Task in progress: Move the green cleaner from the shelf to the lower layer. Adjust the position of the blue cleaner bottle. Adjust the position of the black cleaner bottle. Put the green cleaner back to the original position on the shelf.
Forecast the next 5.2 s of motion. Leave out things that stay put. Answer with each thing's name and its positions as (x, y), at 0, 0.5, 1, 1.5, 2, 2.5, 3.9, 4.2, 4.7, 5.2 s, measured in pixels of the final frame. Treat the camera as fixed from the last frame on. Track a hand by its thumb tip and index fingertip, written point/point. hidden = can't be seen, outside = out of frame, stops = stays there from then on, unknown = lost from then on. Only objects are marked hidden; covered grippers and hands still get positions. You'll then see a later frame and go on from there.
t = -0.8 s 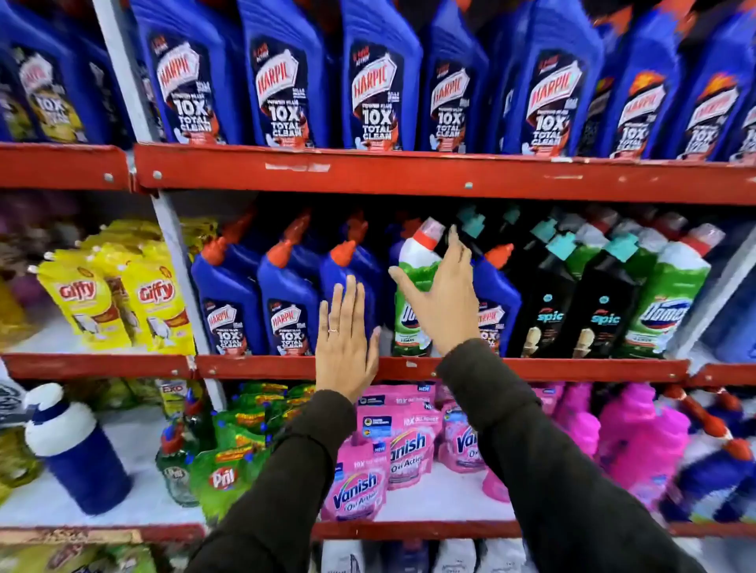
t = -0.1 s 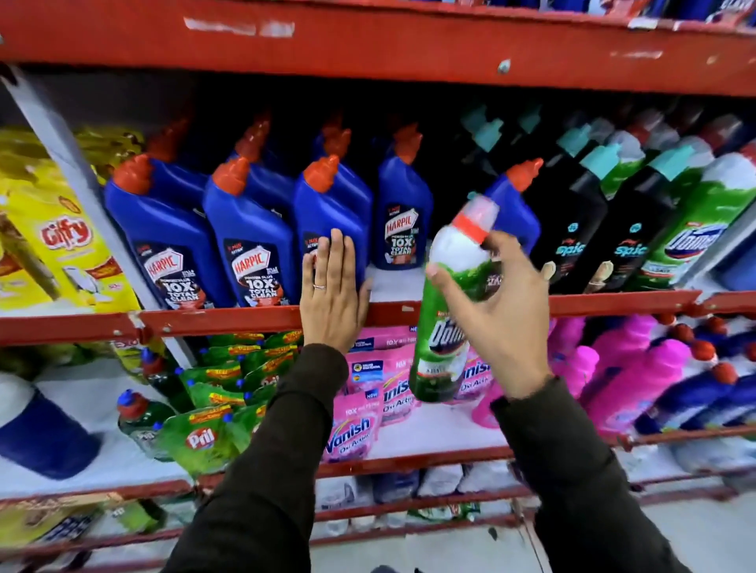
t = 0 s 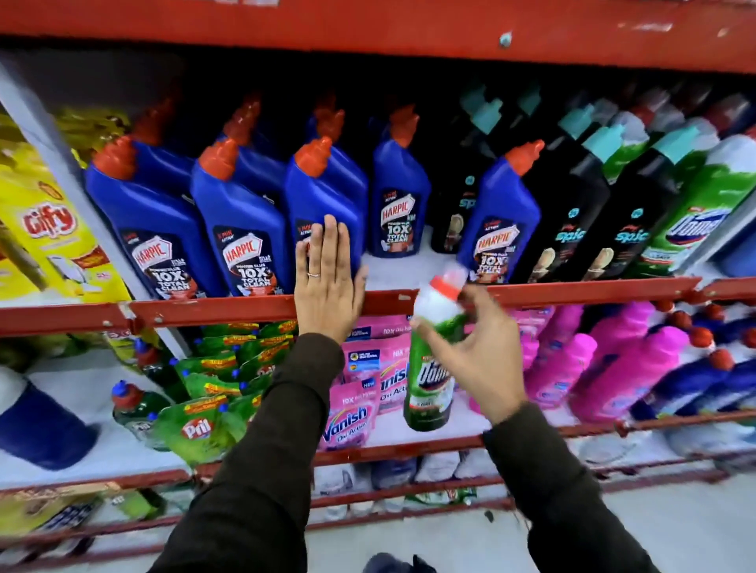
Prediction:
green Domex cleaner bottle: (433, 352) (420, 393) (423, 399) (423, 399) (423, 399) (423, 399) (423, 399) (422, 399) (555, 323) (670, 195)
blue Harpic bottle with orange cap: (499, 221) (499, 221) (499, 221) (436, 214) (403, 224) (409, 225) stops
black Spic bottle with teal cap: (630, 215) (630, 215) (630, 215) (630, 215) (630, 215) (619, 220) (491, 214) stops
right hand: (413, 318)/(444, 293) (404, 390)/(435, 359) (478, 230)/(548, 189) (420, 177)/(456, 175) (374, 208)/(423, 170) (647, 135)/(724, 136) (475, 189)/(544, 147) (400, 388)/(444, 352) (538, 302)/(587, 284) (669, 161)/(722, 142)

